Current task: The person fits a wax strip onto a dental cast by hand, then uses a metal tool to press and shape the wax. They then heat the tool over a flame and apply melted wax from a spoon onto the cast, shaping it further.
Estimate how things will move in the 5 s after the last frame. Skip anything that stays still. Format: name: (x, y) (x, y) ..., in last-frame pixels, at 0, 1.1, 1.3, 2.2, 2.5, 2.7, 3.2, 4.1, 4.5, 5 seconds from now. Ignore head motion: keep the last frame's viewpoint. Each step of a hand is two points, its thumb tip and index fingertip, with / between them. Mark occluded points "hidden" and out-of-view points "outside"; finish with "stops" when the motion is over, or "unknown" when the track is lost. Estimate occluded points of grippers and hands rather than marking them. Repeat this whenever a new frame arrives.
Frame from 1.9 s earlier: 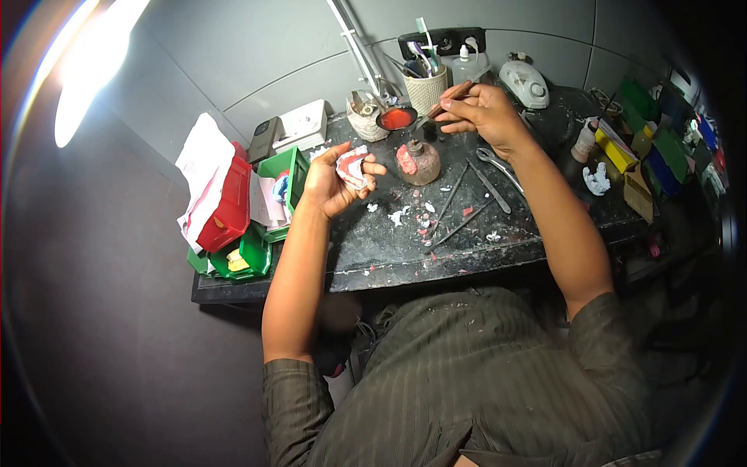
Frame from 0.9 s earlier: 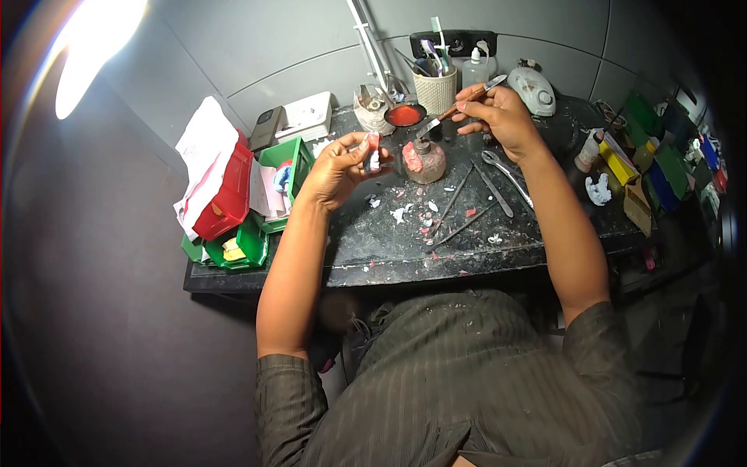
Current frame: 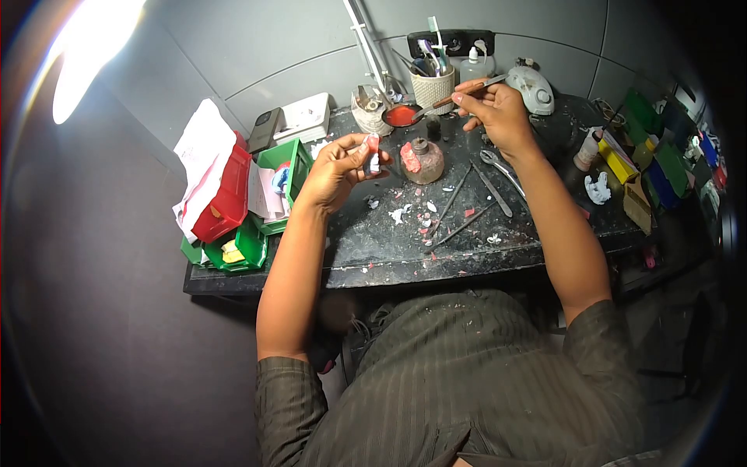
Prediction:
white dental cast with pink wax: (372, 155) (363, 171) (365, 176) (367, 177) (363, 173) (365, 170) (358, 168) (368, 161) (377, 164) (380, 172)
wooden-handled wax knife: (456, 97) (457, 105) (444, 111) (423, 129) (451, 106) (459, 105) (460, 105) (458, 97) (451, 108) (429, 123)
left hand: (366, 145)/(377, 143) (365, 145)/(384, 169) (371, 153)/(383, 176) (374, 157)/(384, 178) (370, 151)/(380, 172) (370, 153)/(378, 169) (363, 143)/(374, 161) (356, 136)/(390, 146) (359, 131)/(396, 160) (367, 135)/(395, 167)
right hand: (455, 97)/(455, 91) (457, 103)/(455, 99) (445, 109)/(442, 102) (426, 125)/(424, 121) (451, 101)/(453, 98) (455, 102)/(456, 101) (456, 102)/(458, 99) (459, 93)/(458, 90) (453, 103)/(451, 101) (428, 128)/(424, 122)

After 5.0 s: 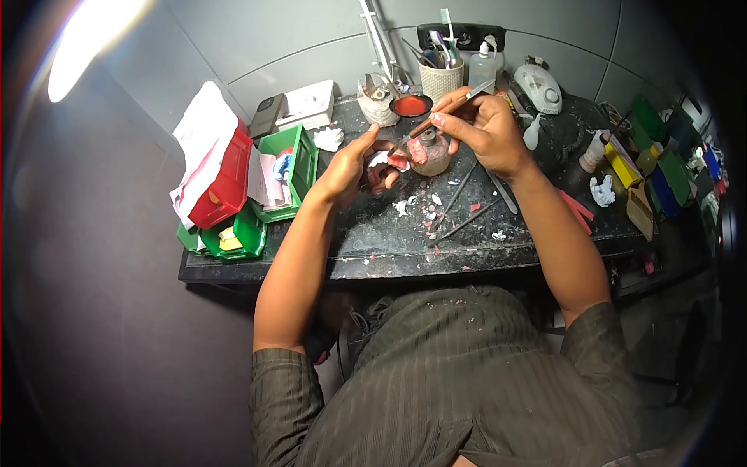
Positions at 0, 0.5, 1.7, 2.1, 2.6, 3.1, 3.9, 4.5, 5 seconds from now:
white dental cast with pink wax: (386, 162) (388, 165) hidden hidden hidden (365, 151) (365, 150) (375, 142) (375, 145)
wooden-handled wax knife: (440, 114) (439, 117) hidden (487, 174) (487, 174) (487, 174) (492, 166) (467, 89) (476, 101)
left hand: (374, 124)/(401, 158) (372, 121)/(403, 159) (339, 118)/(362, 126) (345, 122)/(374, 135) (335, 125)/(382, 138) (345, 116)/(381, 147) (357, 126)/(385, 144) (380, 144)/(382, 122) (383, 151)/(383, 126)
right hand: (438, 119)/(435, 113) (437, 120)/(434, 114) (351, 184)/(331, 162) (247, 256)/(214, 232) (201, 266)/(201, 240) (505, 192)/(502, 177) (484, 154)/(492, 156) (472, 85)/(469, 77) (490, 96)/(481, 89)

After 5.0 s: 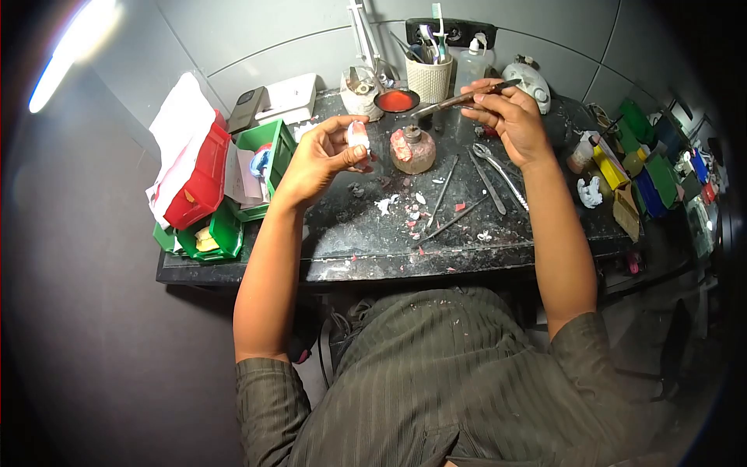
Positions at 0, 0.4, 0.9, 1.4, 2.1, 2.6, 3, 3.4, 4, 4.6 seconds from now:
white dental cast with pink wax: (358, 141) (359, 141) (368, 152) (369, 155) (368, 153) (356, 151) (347, 155) (343, 159) (354, 169) (360, 176)
wooden-handled wax knife: (466, 98) (465, 103) (440, 115) (434, 120) (435, 124) (471, 103) (468, 103) (466, 100) (445, 111) (425, 126)
left hand: (367, 148)/(367, 121) (367, 149)/(368, 122) (374, 166)/(380, 133) (375, 169)/(380, 133) (375, 167)/(382, 135) (345, 127)/(373, 134) (341, 127)/(369, 144) (342, 133)/(357, 142) (347, 125)/(376, 163) (354, 131)/(378, 169)
right hand: (481, 94)/(471, 87) (483, 99)/(472, 95) (461, 114)/(452, 106) (452, 119)/(443, 113) (453, 123)/(444, 116) (486, 97)/(474, 91) (484, 99)/(474, 90) (481, 98)/(475, 88) (462, 108)/(457, 96) (435, 126)/(430, 116)

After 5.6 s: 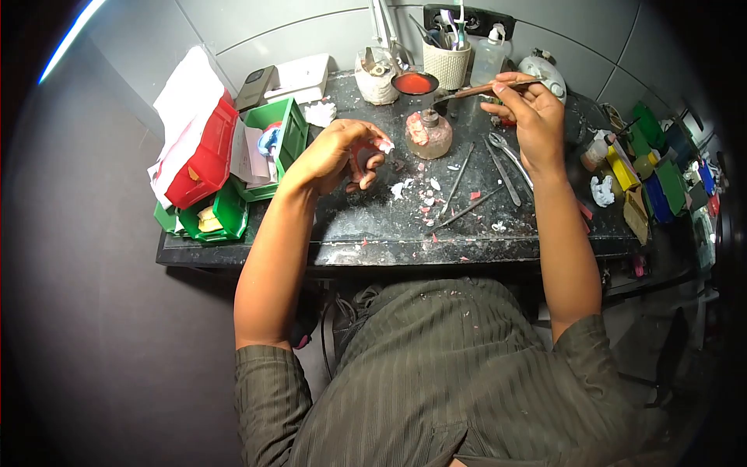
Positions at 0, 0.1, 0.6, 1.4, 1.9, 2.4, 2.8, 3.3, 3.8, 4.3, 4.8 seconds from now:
wooden-handled wax knife: (484, 89) (484, 89) (451, 107) (443, 112) (444, 113) (444, 111) (485, 93) (484, 93) (478, 83) (455, 103) (451, 107)
left hand: (371, 132)/(387, 148) (372, 133)/(387, 149) (372, 119)/(391, 152) (374, 119)/(391, 152) (373, 118)/(389, 150) (372, 118)/(389, 150) (378, 125)/(388, 154) (377, 127)/(385, 142) (366, 106)/(377, 132) (357, 100)/(384, 138) (351, 100)/(386, 141)
right hand: (501, 85)/(498, 78) (499, 85)/(496, 79) (470, 104)/(463, 91) (460, 110)/(453, 97) (462, 111)/(455, 98) (464, 109)/(457, 97) (503, 88)/(499, 84) (501, 88)/(497, 83) (490, 83)/(489, 72) (473, 101)/(467, 89) (469, 109)/(462, 93)

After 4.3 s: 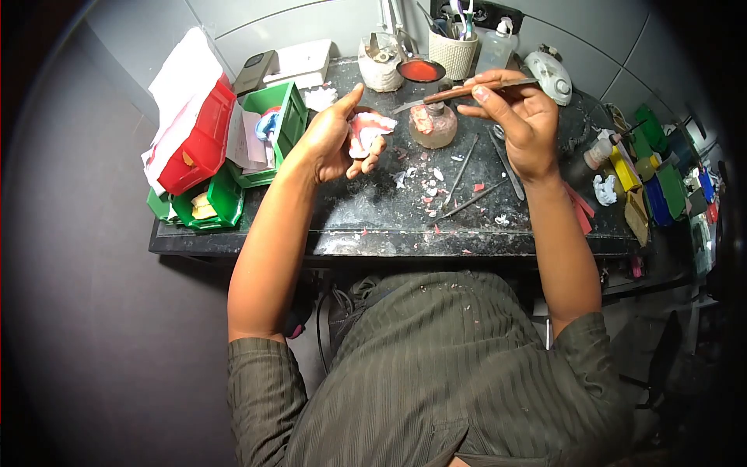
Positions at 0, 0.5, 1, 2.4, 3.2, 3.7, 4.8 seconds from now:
wooden-handled wax knife: (465, 92) (461, 95) (460, 96) (488, 82) (463, 95) (460, 96) (486, 91)
left hand: (361, 85)/(388, 125) (355, 85)/(390, 128) (354, 84)/(390, 128) (364, 99)/(372, 114) (374, 101)/(387, 126) stops
right hand: (484, 91)/(478, 78) (479, 98)/(473, 82) (480, 100)/(472, 83) (505, 79)/(502, 72) (481, 92)/(476, 81) (476, 95)/(473, 83) (491, 86)/(488, 87)

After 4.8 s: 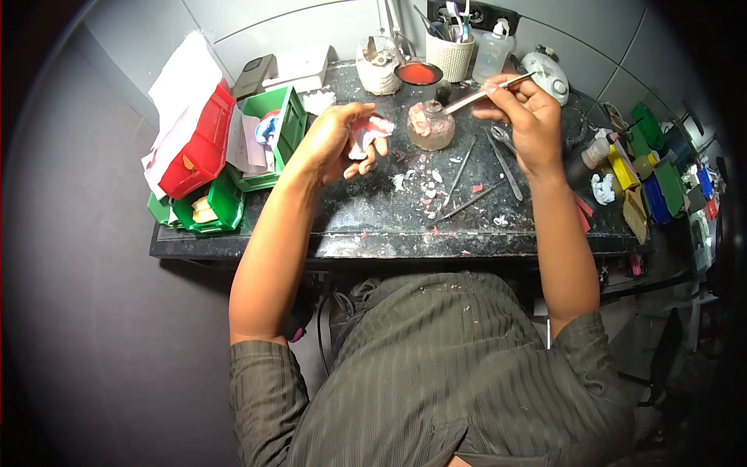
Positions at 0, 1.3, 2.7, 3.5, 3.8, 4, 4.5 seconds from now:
white dental cast with pink wax: (368, 133) (411, 196) (430, 229) (430, 228) (430, 226) (429, 228) (425, 231)
wooden-handled wax knife: (483, 93) (484, 164) stops
flat steel carving tool: (508, 172) (549, 156) (506, 268) (500, 281) stops
left hand: (369, 104)/(385, 130) (440, 208)/(393, 185) (441, 238)/(420, 182) (439, 239)/(421, 172) (442, 248)/(421, 167) (439, 251)/(426, 168) (433, 254)/(424, 168)
right hand: (488, 88)/(485, 89) (562, 170)/(563, 163) (474, 264)/(474, 235) (466, 267)/(458, 247) stops

